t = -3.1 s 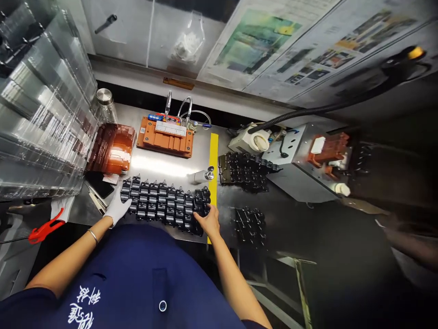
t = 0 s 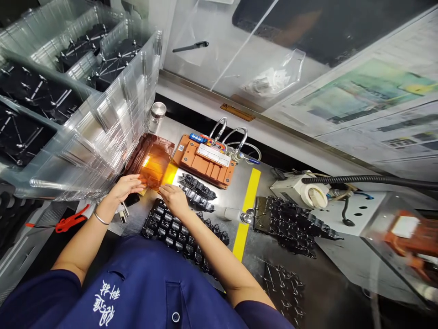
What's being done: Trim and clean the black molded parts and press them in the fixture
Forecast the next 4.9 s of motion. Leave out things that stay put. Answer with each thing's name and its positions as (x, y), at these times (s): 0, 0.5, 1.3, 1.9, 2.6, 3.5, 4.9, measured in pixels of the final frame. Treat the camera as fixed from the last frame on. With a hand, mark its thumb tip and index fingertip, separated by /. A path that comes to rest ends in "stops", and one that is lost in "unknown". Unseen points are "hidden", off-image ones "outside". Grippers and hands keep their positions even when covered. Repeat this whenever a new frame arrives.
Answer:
amber film sheet: (156, 169) (156, 166) (159, 183) (178, 174) (177, 181) (179, 173) (219, 159)
left hand: (142, 181)/(142, 176) (153, 188)/(154, 185) (154, 187)/(153, 189) (166, 179)/(159, 176) (169, 188)/(161, 185) (161, 179)/(159, 180) (202, 154)/(200, 156)
right hand: (159, 193)/(156, 189) (156, 186)/(152, 183) (165, 188)/(164, 189) (224, 187)/(220, 187) (252, 164)/(253, 167) (207, 185)/(204, 187) (232, 171)/(233, 175)

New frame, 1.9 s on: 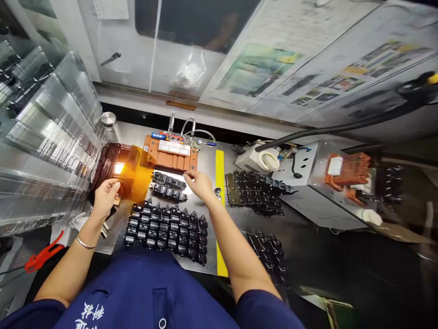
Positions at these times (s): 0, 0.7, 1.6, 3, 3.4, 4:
amber film sheet: (135, 175) (139, 182) (136, 174) (178, 151) stops
left hand: (121, 183)/(118, 181) (130, 190)/(126, 189) (121, 184)/(121, 185) (163, 151)/(161, 152) unknown
right hand: (183, 175)/(181, 176) (208, 148)/(210, 150) (161, 177)/(161, 180) (192, 159)/(194, 162) (192, 157)/(194, 159) (193, 157)/(194, 159)

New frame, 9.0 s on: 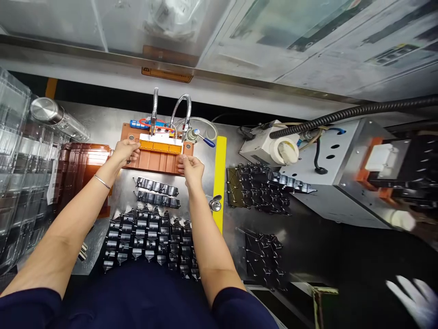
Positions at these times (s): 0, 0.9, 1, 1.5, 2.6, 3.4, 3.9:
black molded strip: (157, 186) (147, 182) (149, 176) (160, 164) (159, 154) hidden hidden
left hand: (140, 145)/(138, 146) (129, 164)/(130, 165) (127, 165)/(128, 164) (149, 176)/(152, 167) (146, 165)/(136, 155) unknown
right hand: (181, 156)/(182, 160) (151, 189)/(149, 182) (153, 183)/(154, 175) (154, 173)/(148, 166) (175, 166)/(179, 152) (132, 271)/(133, 241) (104, 284)/(111, 257)

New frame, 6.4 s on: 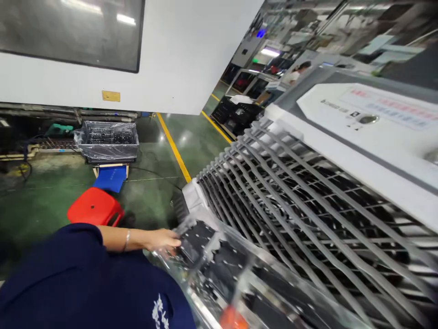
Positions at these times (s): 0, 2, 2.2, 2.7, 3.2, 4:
clear tray of black parts: (229, 274) (114, 136) (112, 134) (123, 138) (123, 138) hidden

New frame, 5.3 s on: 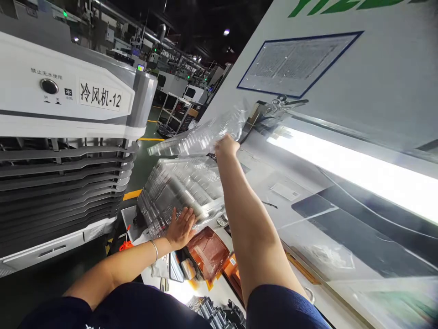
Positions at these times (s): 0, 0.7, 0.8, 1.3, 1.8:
empty clear plastic tray: (202, 137) (200, 173) (195, 174) stops
left hand: (194, 231)/(199, 217) (198, 198)/(203, 189) (202, 195)/(202, 195) (203, 266)/(198, 270) (217, 277)/(213, 274)
right hand: (229, 124)/(222, 130) (192, 205)/(193, 199) (195, 210)/(197, 199) (200, 274)/(197, 267) (215, 277)/(211, 269)

